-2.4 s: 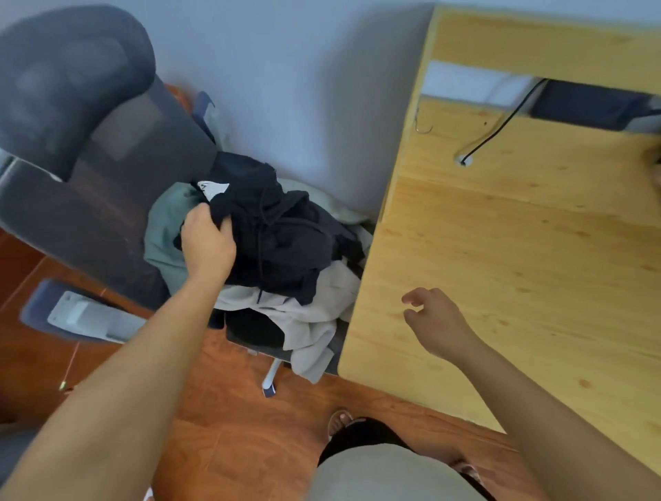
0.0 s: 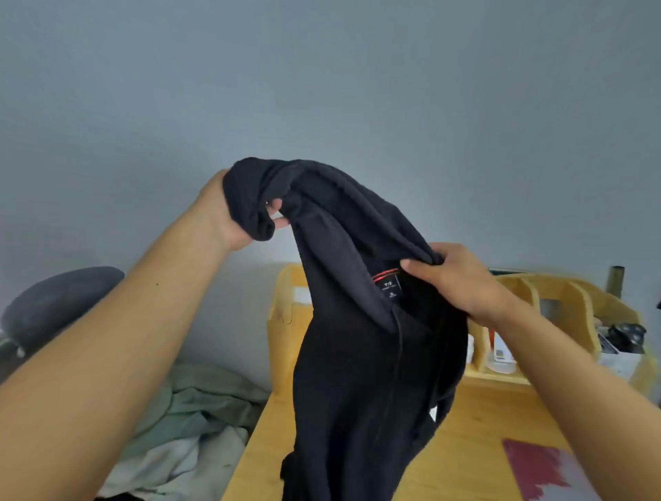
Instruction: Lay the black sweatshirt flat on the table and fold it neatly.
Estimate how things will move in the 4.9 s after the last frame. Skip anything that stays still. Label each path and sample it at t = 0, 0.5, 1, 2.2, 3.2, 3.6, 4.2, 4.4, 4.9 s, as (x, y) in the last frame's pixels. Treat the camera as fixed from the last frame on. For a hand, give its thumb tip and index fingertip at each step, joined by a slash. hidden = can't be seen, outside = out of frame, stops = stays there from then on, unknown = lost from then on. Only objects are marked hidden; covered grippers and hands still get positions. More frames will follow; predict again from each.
black hooded sweatshirt: (362, 351) (430, 403) (440, 435) (406, 411) (428, 438) (413, 489) outside outside (377, 465)
left hand: (269, 188)/(280, 179) (409, 358)/(398, 377) (390, 381)/(404, 396) (304, 266)/(298, 290) (316, 301)/(326, 306) (304, 332)/(309, 331) (296, 450)/(292, 449) (295, 433)/(286, 441) (329, 436)/(321, 404)
right hand: (399, 260)/(404, 265) (438, 247)/(422, 240) (484, 263)/(477, 259) (576, 338)/(546, 330) (552, 317)/(548, 306) (540, 367)/(512, 345) (504, 487)/(493, 477) (485, 468)/(485, 477) (449, 454)/(457, 425)

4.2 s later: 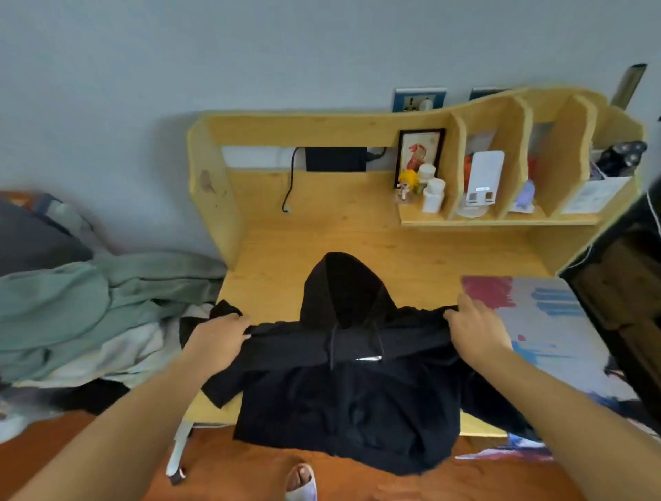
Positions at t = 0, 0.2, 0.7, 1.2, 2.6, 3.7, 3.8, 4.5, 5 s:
black hooded sweatshirt: (351, 377) (346, 372) (340, 329) (344, 335) (366, 338) (361, 342) (361, 344) (361, 339) (356, 350)
left hand: (250, 329)/(246, 328) (249, 312)/(241, 319) (288, 307)/(277, 277) (279, 399)/(281, 361) (280, 399)/(278, 379) (252, 408)/(258, 394) (265, 399)/(264, 392) (309, 335)/(307, 307) (286, 321)/(293, 313)
right hand: (462, 329)/(451, 321) (445, 314)/(444, 321) (410, 305)/(420, 278) (497, 377)/(487, 343) (405, 400)/(417, 375) (463, 417)/(475, 400) (473, 386)/(479, 370) (380, 252)/(378, 247) (389, 292)/(398, 279)

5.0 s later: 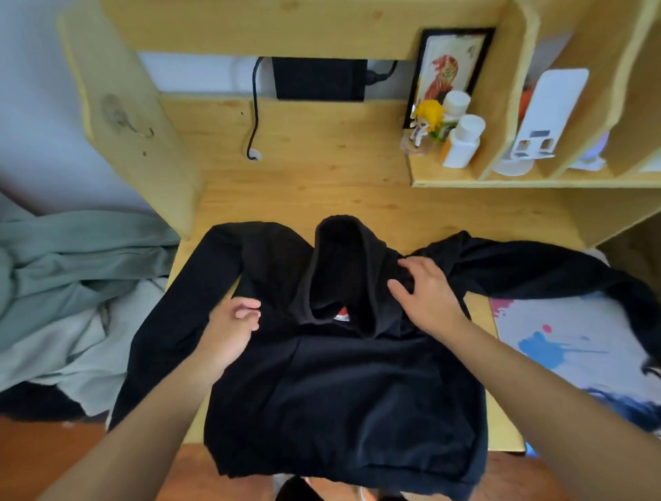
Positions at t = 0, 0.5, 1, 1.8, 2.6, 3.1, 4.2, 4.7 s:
black hooded sweatshirt: (346, 351) (342, 357) (351, 350) (349, 309) (350, 321) (357, 320) (366, 351) (367, 336)
left hand: (253, 318)/(263, 308) (233, 338)/(245, 324) (274, 293)/(265, 302) (267, 193)/(266, 181) (307, 339)/(302, 299) (338, 342)/(322, 326) (232, 461)/(221, 478) (281, 315)/(274, 289)
right hand: (392, 280)/(403, 260) (403, 429)/(391, 409) (446, 277)/(446, 285) (441, 211)/(449, 203) (544, 262)/(545, 267) (655, 303)/(623, 302) (495, 443)/(512, 447) (421, 291)/(434, 278)

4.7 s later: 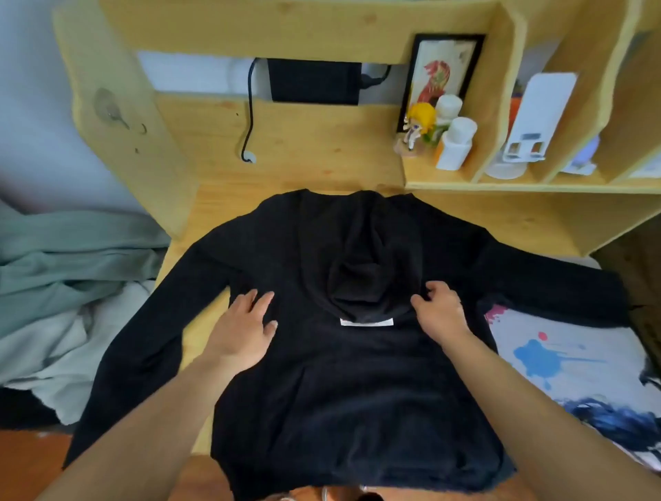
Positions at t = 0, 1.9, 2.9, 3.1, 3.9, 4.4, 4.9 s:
black hooded sweatshirt: (359, 341) (336, 331) (339, 328) (334, 337) (337, 337) (339, 329) (340, 328)
left hand: (271, 318)/(265, 291) (327, 286)/(319, 303) (283, 277)/(291, 270) (271, 294)/(273, 307) (302, 294)/(296, 299) (294, 229)/(316, 238) (290, 259)/(300, 248)
right hand: (414, 294)/(428, 282) (360, 286)/(355, 294) (412, 245)/(403, 238) (400, 307)/(401, 304) (383, 298)/(393, 314) (427, 254)/(414, 249) (416, 254)/(398, 262)

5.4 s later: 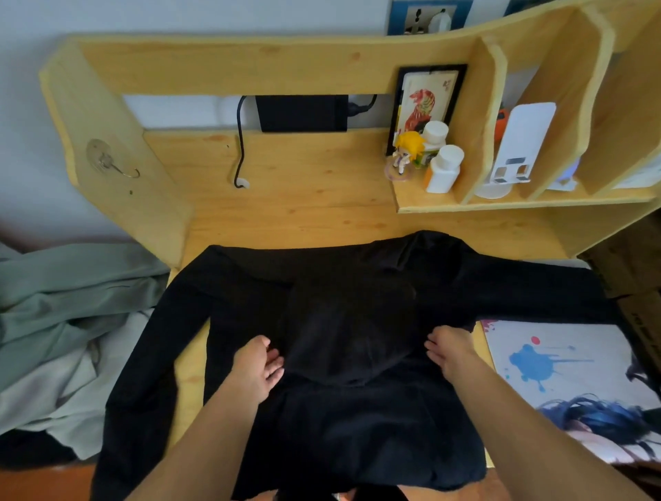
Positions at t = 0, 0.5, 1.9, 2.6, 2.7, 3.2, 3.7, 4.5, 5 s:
black hooded sweatshirt: (346, 362) (345, 363) (341, 353) (341, 355) (341, 358) (336, 356) (339, 339) stops
left hand: (271, 343)/(275, 344) (280, 307)/(281, 298) (313, 323)/(313, 319) (288, 283)/(289, 288) (272, 271)/(278, 281) (286, 260)/(285, 271) (279, 233)/(269, 221) (287, 271)/(284, 245) (306, 270)/(297, 246)
right hand: (431, 336)/(428, 332) (406, 300)/(405, 284) (401, 314)/(414, 311) (349, 353)/(348, 351) (349, 358)/(348, 357) (392, 295)/(391, 290) (391, 229)/(400, 228) (331, 304)/(336, 273) (361, 272)/(370, 249)

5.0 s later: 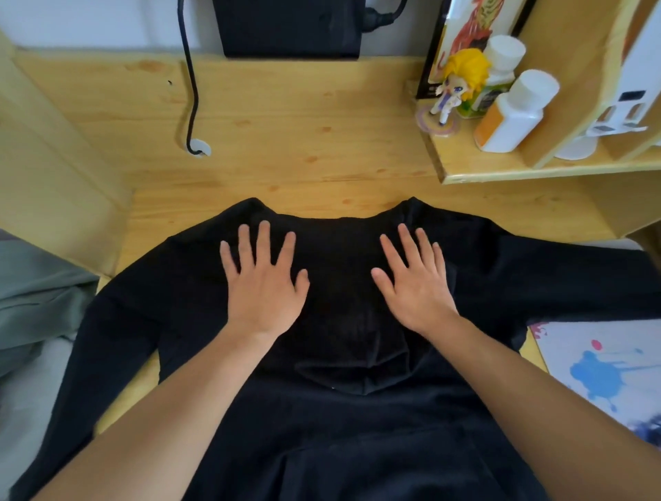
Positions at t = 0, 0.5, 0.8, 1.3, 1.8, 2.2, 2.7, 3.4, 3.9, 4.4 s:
black hooded sweatshirt: (341, 356) (344, 355) (341, 360) (336, 365) (334, 365) (334, 365) (358, 375) (338, 355) (341, 364) (339, 366)
left hand: (302, 270)/(286, 236) (347, 378)/(344, 350) (328, 322)/(344, 323) (356, 363)/(351, 321) (381, 397)/(357, 333) (402, 430)/(399, 375) (423, 406)/(405, 363) (187, 377)/(226, 377) (235, 414)/(225, 394) (264, 415)/(252, 418)
right hand: (377, 268)/(387, 236) (389, 354)/(400, 365) (347, 373)/(367, 377) (393, 375)/(393, 358) (488, 376)/(498, 353) outside/(653, 318) outside (409, 422)/(387, 362) (470, 354)/(467, 303) (550, 334)/(538, 319)

